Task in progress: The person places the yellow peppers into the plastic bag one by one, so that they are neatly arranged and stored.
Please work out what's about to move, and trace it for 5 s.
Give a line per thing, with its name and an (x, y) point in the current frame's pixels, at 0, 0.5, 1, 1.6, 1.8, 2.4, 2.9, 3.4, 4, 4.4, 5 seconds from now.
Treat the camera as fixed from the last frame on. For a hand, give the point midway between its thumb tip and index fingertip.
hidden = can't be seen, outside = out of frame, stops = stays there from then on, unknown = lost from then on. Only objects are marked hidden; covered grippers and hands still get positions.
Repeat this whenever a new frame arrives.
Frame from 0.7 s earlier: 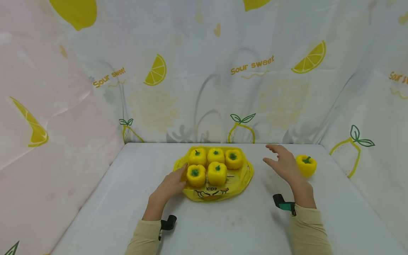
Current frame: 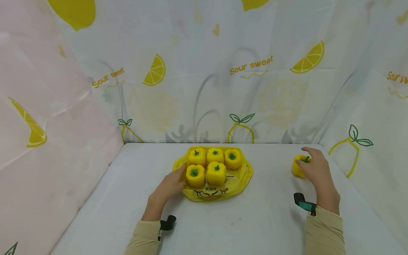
yellow bell pepper: (302, 166) (303, 165) (302, 165) (295, 166) (290, 166) (277, 164) (257, 159) (245, 160) (235, 168) (235, 172) (234, 173)
right hand: (297, 155) (301, 160) (298, 164) (291, 164) (287, 164) (274, 162) (255, 158) (242, 159) (231, 168) (231, 173) (231, 174)

